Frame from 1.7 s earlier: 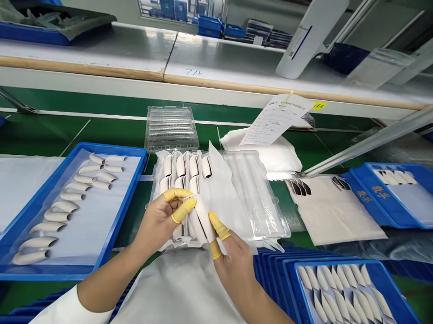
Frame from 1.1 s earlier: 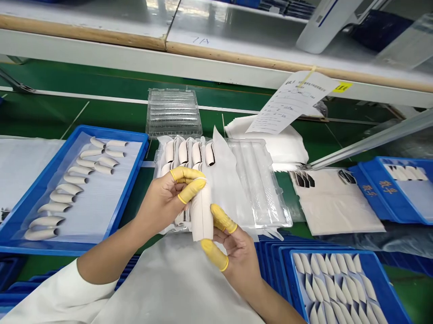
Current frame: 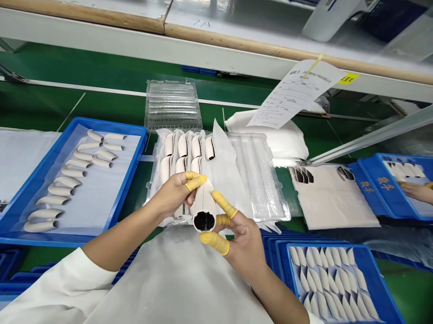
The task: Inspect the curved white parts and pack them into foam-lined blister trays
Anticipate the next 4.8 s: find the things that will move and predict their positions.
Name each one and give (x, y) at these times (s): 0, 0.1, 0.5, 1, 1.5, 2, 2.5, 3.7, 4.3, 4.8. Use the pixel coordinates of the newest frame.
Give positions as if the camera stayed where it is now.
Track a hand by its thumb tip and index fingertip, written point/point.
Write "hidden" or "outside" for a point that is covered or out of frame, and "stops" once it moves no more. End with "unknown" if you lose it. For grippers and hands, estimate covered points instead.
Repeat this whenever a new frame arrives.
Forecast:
curved white shell pair: (204, 204) (202, 205) (206, 206) (208, 217) (206, 218) (206, 217) (205, 204) (206, 218) (201, 217) (200, 212)
left hand: (213, 177)/(201, 186) (212, 175)/(202, 185) (207, 171)/(199, 182) (218, 186)/(203, 192) (217, 190)/(205, 195) (216, 188)/(203, 190) (203, 167)/(198, 178) (196, 178)/(197, 179) (191, 171)/(192, 174) (189, 167)/(200, 170)
right hand: (198, 231)/(207, 189) (196, 235)/(205, 190) (205, 232)/(218, 195) (219, 279)/(195, 294) (223, 277)/(198, 280) (223, 269)/(203, 271) (212, 248)/(234, 237) (221, 212)/(193, 219) (219, 226)/(185, 229) (216, 224)/(185, 220)

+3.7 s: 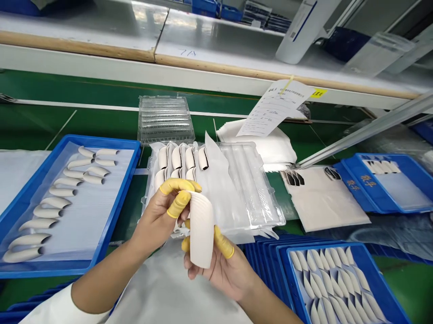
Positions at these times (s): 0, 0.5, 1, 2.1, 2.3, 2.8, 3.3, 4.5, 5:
curved white shell pair: (201, 229) (196, 229) (196, 224) (197, 198) (195, 201) (192, 203) (191, 201) (199, 206) (207, 224)
left hand: (189, 190)/(190, 191) (184, 184)/(185, 187) (182, 180)/(193, 181) (199, 211)/(180, 179) (197, 209)/(178, 179) (194, 209)/(179, 184) (194, 216)/(189, 186) (200, 222)/(193, 190) (192, 196)/(195, 196)
right hand: (216, 222)/(189, 231) (214, 237)/(181, 243) (211, 234)/(181, 233) (215, 211)/(207, 202) (208, 217)/(205, 200) (207, 223)/(206, 200) (198, 233)/(205, 209) (199, 233)/(207, 201) (221, 239)/(195, 240)

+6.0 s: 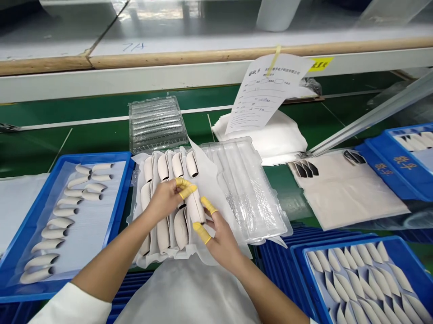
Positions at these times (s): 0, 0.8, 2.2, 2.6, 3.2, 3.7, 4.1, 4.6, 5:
curved white shell pair: (195, 206) (196, 189) stops
curved white shell pair: (94, 192) (94, 192) (91, 183) (83, 188) (157, 222) (162, 239) (159, 242) (158, 244) (168, 243)
left hand: (198, 185)/(192, 189) (191, 181)/(191, 183) (88, 178)/(84, 179) (76, 180)/(76, 180) (121, 217)/(129, 204) (143, 221)/(152, 213) (142, 227)/(147, 216) (154, 206)/(157, 206) (169, 211)/(164, 217)
right hand: (197, 223)/(200, 198) (205, 207)/(198, 205) unknown

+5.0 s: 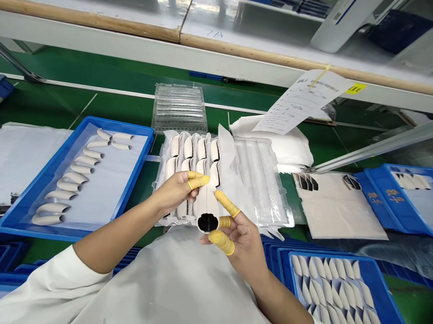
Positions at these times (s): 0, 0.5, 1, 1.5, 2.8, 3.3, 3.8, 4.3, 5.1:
curved white shell pair: (206, 206) (206, 213) (204, 204) (199, 204) (199, 198) (207, 192) (203, 187) (197, 213) (197, 200)
left hand: (215, 180)/(204, 185) (215, 178)/(201, 190) (201, 169)/(200, 173) (184, 164)/(187, 170) (186, 177)/(190, 158) (196, 202)/(196, 166) (196, 191)/(193, 162) (182, 216)/(207, 210) (190, 202)/(182, 172)
right hand: (209, 232)/(213, 188) (200, 246)/(212, 198) (222, 226)/(208, 196) (217, 214)/(187, 216) (201, 222)/(209, 190) (206, 217)/(214, 183) (201, 212)/(206, 189) (208, 233)/(199, 232) (195, 230)/(200, 197)

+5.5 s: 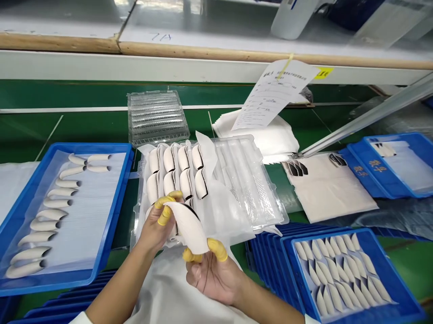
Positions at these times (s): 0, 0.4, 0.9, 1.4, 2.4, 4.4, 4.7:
curved white shell pair: (189, 227) (202, 214) (204, 220) (204, 220) (204, 222) (207, 216) (207, 216)
white foam liner sheet: (220, 191) (220, 191) (216, 188) (214, 184) (216, 185) (220, 184) (218, 178)
white foam sheet: (264, 138) (264, 138) (264, 138) (264, 138) (264, 138) (279, 136) (287, 132)
left hand: (169, 204)/(173, 200) (201, 193)/(200, 197) (200, 201)/(202, 206) (200, 199)/(202, 203) (200, 199)/(199, 200) (219, 205)/(221, 194) (219, 209)/(223, 194)
right hand: (201, 237)/(188, 246) (223, 224)/(218, 224) (212, 222)/(210, 220) (213, 220)/(212, 217) (213, 220)/(210, 211) (252, 145)/(254, 144) (256, 140)/(249, 141)

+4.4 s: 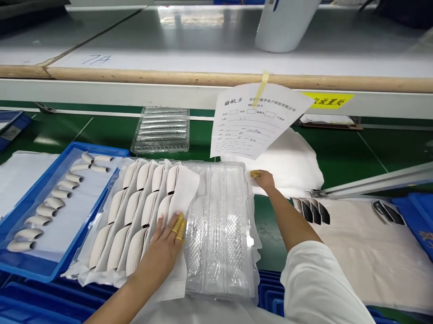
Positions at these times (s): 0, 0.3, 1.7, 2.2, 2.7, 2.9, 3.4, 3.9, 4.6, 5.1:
white foam liner sheet: (179, 214) (180, 206) (180, 226) (180, 226) (180, 226) (180, 226) (180, 226) hidden hidden hidden
white foam sheet: (284, 164) (289, 163) (289, 163) (289, 163) (285, 165) (295, 183) (213, 271) (188, 258) (188, 253) (210, 240)
right hand: (250, 169)/(253, 168) (243, 167)/(238, 166) (230, 156)/(233, 152) (250, 170)/(251, 170) (278, 162)/(279, 161) (286, 184)/(284, 178) (177, 277)/(181, 273) (190, 180)/(198, 175) (193, 172)/(196, 166) (182, 189)/(184, 179)

